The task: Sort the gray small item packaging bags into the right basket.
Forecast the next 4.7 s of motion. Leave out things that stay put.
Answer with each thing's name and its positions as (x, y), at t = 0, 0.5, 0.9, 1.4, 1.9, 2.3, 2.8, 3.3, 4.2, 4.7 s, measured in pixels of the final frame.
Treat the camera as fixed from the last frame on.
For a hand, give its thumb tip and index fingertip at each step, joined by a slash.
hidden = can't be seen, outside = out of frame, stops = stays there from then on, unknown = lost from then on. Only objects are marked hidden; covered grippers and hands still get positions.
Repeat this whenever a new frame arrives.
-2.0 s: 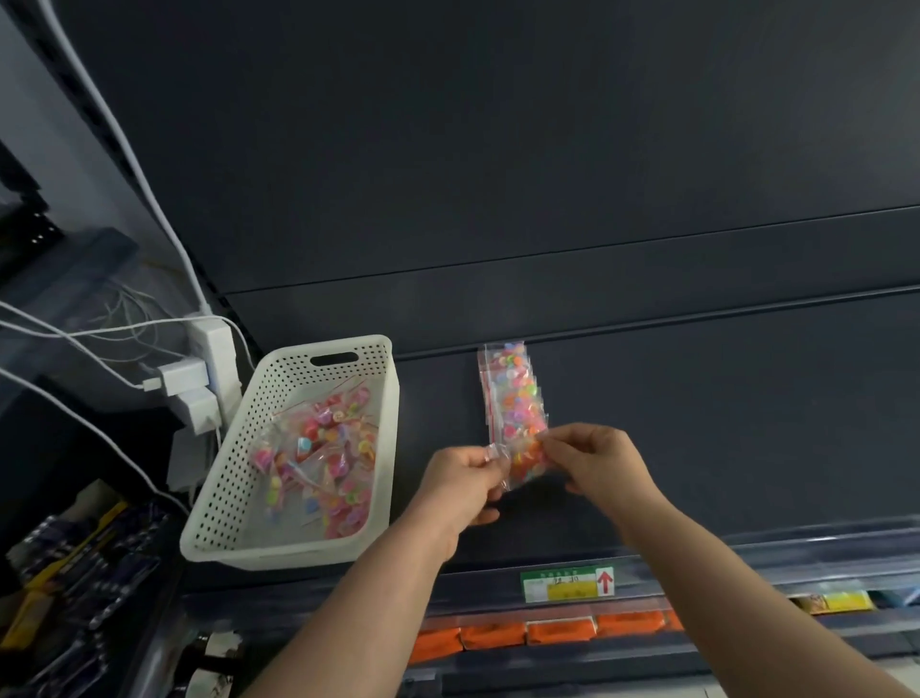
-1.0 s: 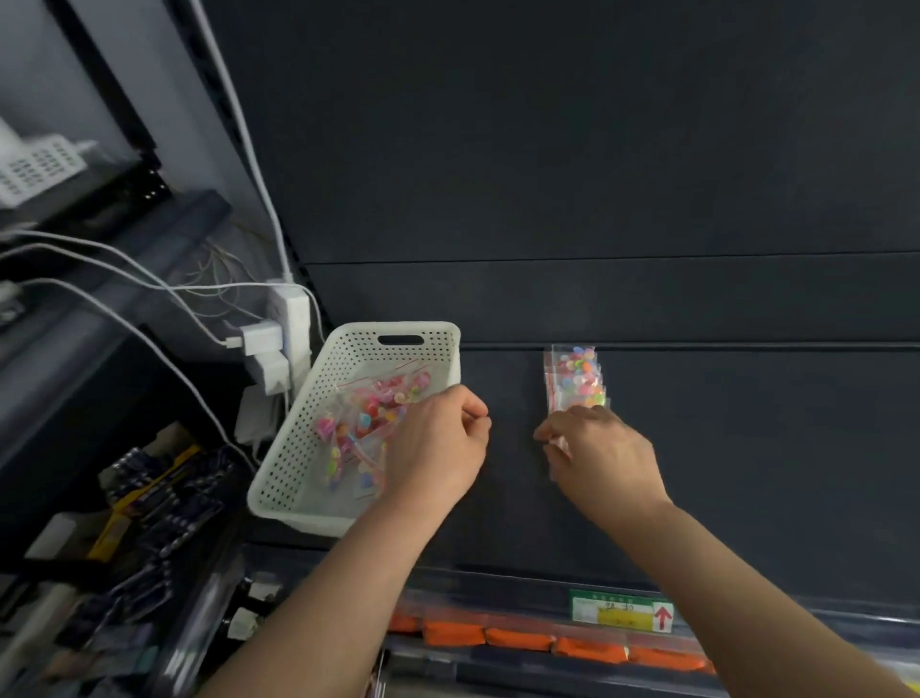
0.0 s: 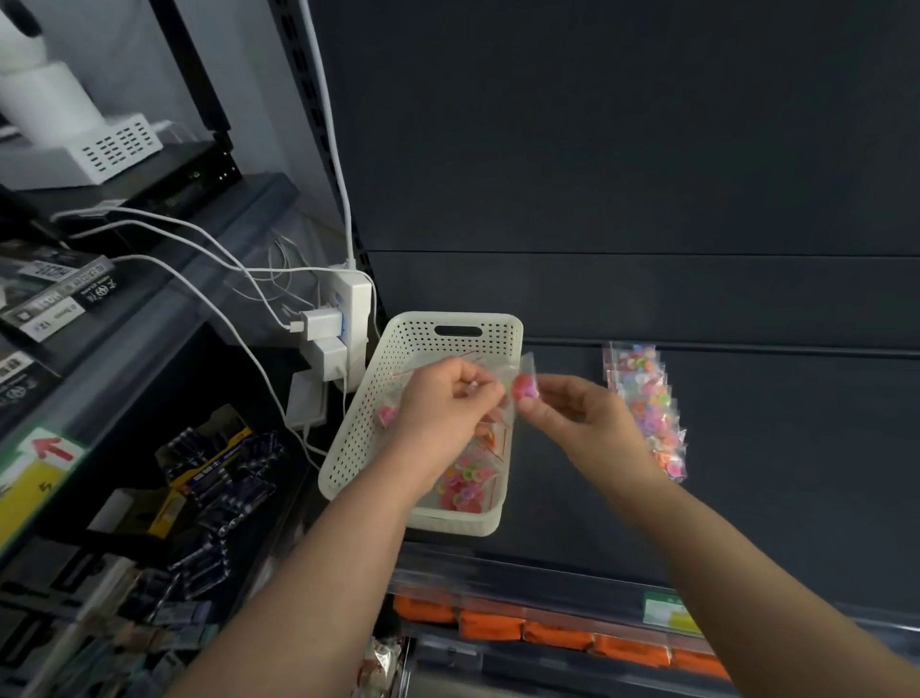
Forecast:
small clear bag of pink and purple buttons: (510, 386) (628, 431) (678, 493) (662, 478) (670, 478) (676, 479) (676, 479) (676, 479) (676, 479) hidden
small clear bag of colorful buttons: hidden hidden hidden hidden hidden hidden hidden hidden (492, 409) (625, 433)
left hand: (498, 387)/(497, 384) (604, 416)/(591, 391) (642, 473)/(633, 471) (631, 460)/(606, 435) (507, 403)/(504, 397) (471, 444)/(462, 449) (486, 397)/(483, 407) (515, 415)/(508, 402) (482, 389)/(500, 393) (608, 416)/(598, 400)
right hand: (519, 402)/(523, 386) (643, 441)/(636, 431) (679, 480)/(676, 479) (668, 477)/(692, 450) (595, 435)/(585, 428) (503, 436)/(505, 422) (518, 426)/(522, 384) (553, 426)/(534, 392) (556, 419)/(542, 392) (621, 422)/(616, 429)

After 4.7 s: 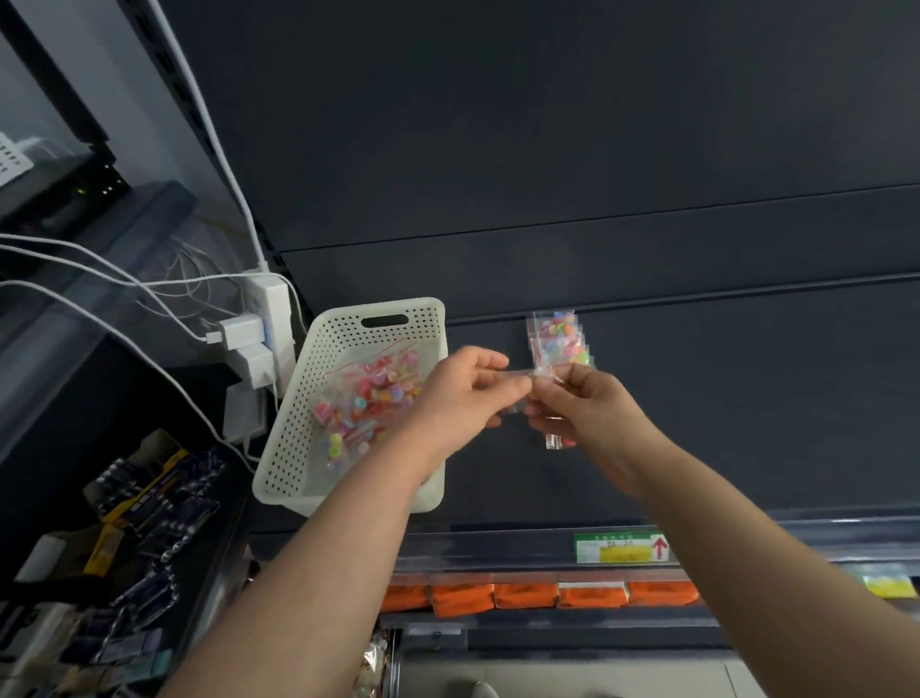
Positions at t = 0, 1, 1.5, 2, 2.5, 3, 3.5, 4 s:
small clear bag of colorful buttons: (526, 390) (591, 457) (582, 441) (582, 441) (582, 441) (582, 441) hidden hidden
small clear bag of colorful buttons: hidden hidden hidden (349, 386) (394, 334) (537, 387) (594, 460) (594, 458)
left hand: (520, 379)/(511, 365) (564, 441)/(556, 433) (533, 386)/(519, 378) (353, 389)/(345, 377) (390, 327)/(399, 338) (526, 371)/(532, 368) (565, 454)/(569, 463) (565, 439)/(546, 438)
right hand: (532, 382)/(529, 389) (593, 442)/(612, 421) (578, 399)/(576, 386) (431, 403)/(435, 394) (438, 399)/(439, 391) (540, 392)/(545, 387) (601, 452)/(609, 431) (597, 433)/(613, 405)

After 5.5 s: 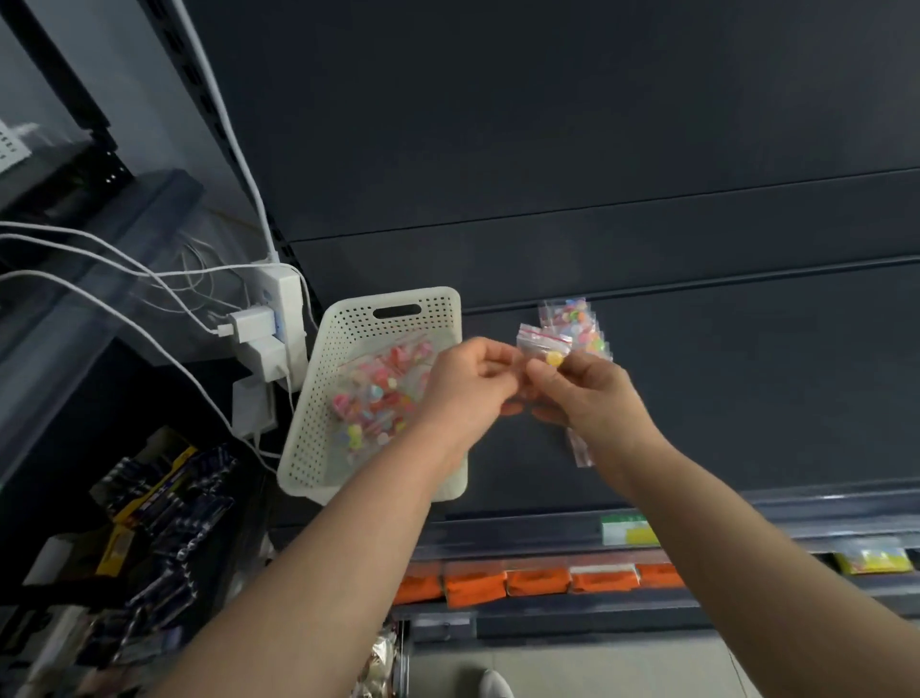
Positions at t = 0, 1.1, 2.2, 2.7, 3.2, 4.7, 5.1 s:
small clear bag of orange and mixed buttons: (543, 350) (605, 465) (604, 467) (607, 460) (600, 462) (594, 474) (594, 474)
small clear bag of pink, green and orange buttons: hidden hidden hidden hidden hidden (465, 356) (622, 419)
left hand: (521, 375)/(525, 363) (586, 448)/(577, 457) (556, 385)/(552, 388) (593, 435)/(580, 444) (589, 433)/(568, 430) (441, 334)/(438, 341) (581, 412)/(581, 417)
right hand: (529, 365)/(521, 371) (627, 460)/(647, 430) (626, 410)/(627, 383) (639, 436)/(640, 438) (627, 430)/(638, 423) (498, 396)/(501, 370) (631, 402)/(624, 409)

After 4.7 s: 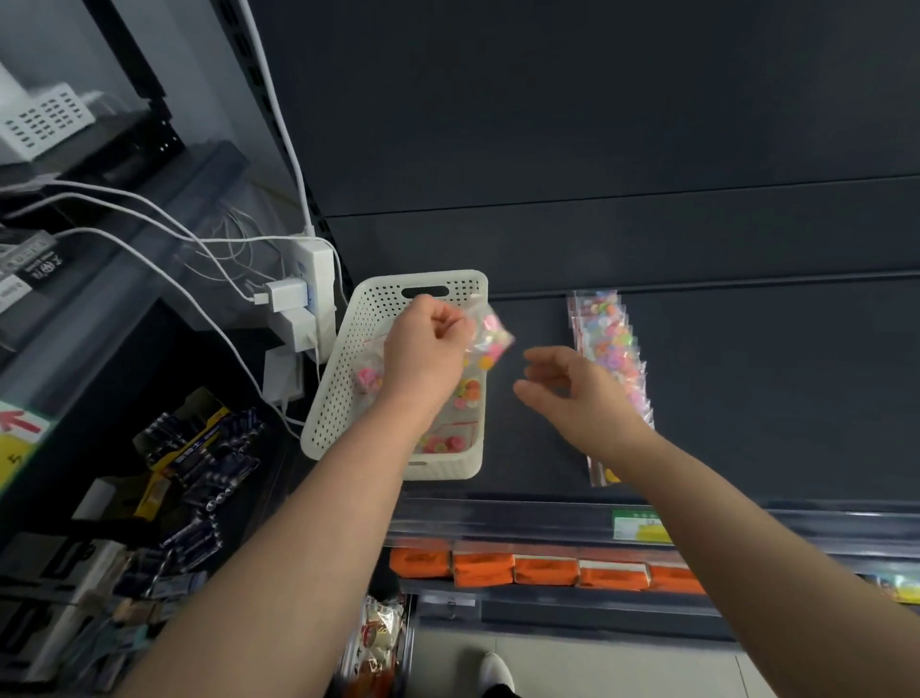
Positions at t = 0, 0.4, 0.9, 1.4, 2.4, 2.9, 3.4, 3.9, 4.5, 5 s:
small clear bag of pink, green and orange buttons: (487, 337) (624, 405) (629, 469) (628, 469) hidden hidden hidden (633, 484) stops
small clear bag of red buttons: hidden hidden hidden hidden hidden hidden (462, 336) (547, 309) (791, 340) (795, 330)
left hand: (466, 315)/(462, 321) (601, 403)/(601, 407) (605, 459)/(596, 460) (617, 461)/(599, 452) (408, 381)/(410, 380) (446, 335)/(428, 328) (456, 330)/(460, 334) (533, 280)/(547, 289) (753, 322)/(780, 319) (783, 309)/(764, 316)
right hand: (517, 380)/(522, 355) (654, 396)/(646, 403) (653, 460)/(669, 444) (655, 445)/(646, 442) (505, 377)/(491, 375) (463, 374)/(471, 349) (514, 374)/(505, 352) (552, 322)/(577, 280) (790, 334)/(787, 328) (812, 305)/(812, 311)

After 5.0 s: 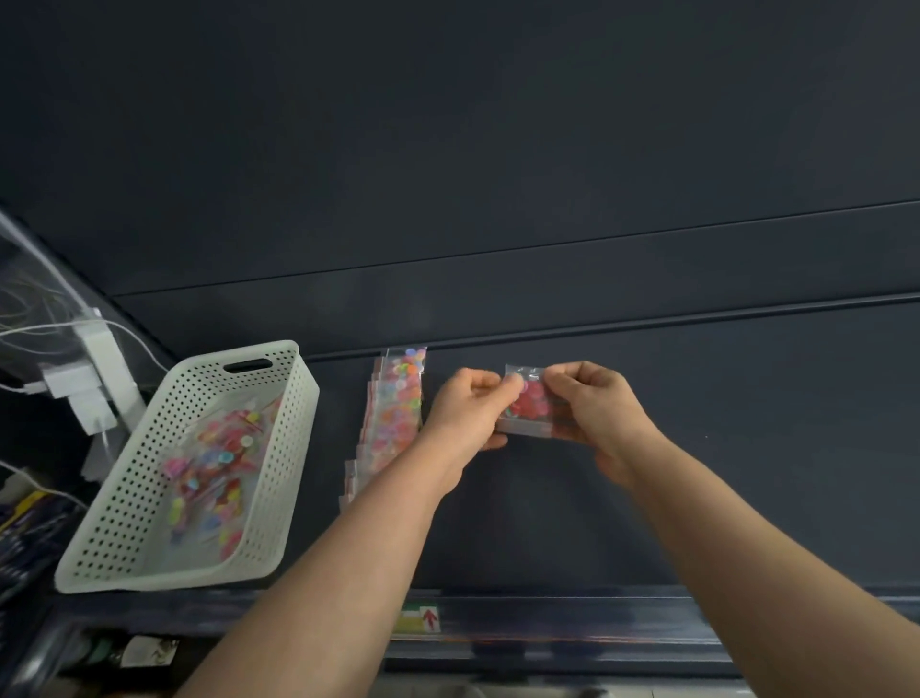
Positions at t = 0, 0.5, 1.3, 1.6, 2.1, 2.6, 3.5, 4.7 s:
small clear bag of red buttons: (528, 402) (513, 390) (504, 352) stops
small clear bag of orange and pink buttons: hidden hidden hidden hidden hidden (271, 406) (466, 394) (511, 363)
left hand: (517, 379)/(509, 384) (498, 397)/(499, 395) (489, 347)/(468, 342) (451, 331)/(449, 331) (226, 422)/(239, 427) (279, 388)/(273, 411) (443, 379)/(446, 396) (488, 365)/(491, 360)
right hand: (545, 374)/(541, 382) (531, 381)/(527, 390) (529, 350)/(531, 339) (508, 345)/(502, 345) (323, 398)/(311, 396) (323, 410)/(294, 405) (495, 377)/(473, 393) (519, 360)/(526, 348)

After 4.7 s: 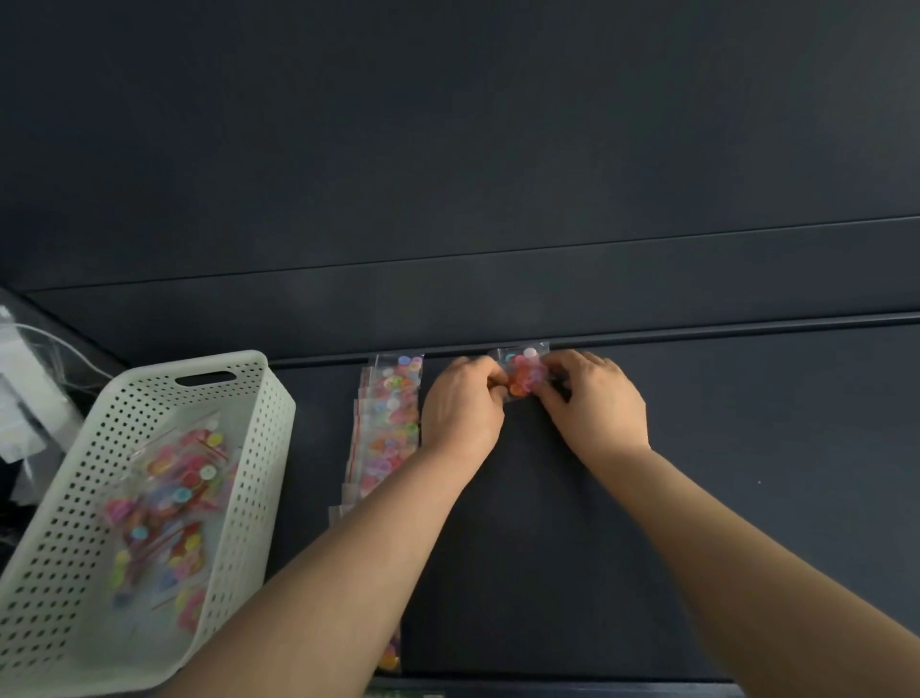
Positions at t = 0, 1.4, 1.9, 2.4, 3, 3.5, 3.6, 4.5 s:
small clear bag of yellow and mixed buttons: hidden (228, 481) (248, 477) (354, 430) (524, 459) (525, 401) stops
left hand: (498, 382)/(501, 375) (197, 470)/(201, 462) (242, 462)/(235, 458) (332, 403)/(345, 398) (477, 437)/(489, 445) (493, 386)/(480, 383) (490, 384)/(474, 377) (202, 434)/(215, 437)
right hand: (536, 378)/(543, 362) (267, 454)/(231, 438) (294, 459)/(261, 456) (335, 470)/(357, 433) (552, 444)/(544, 449) (546, 399)/(568, 371) (544, 396)/(567, 367) (396, 443)/(371, 433)

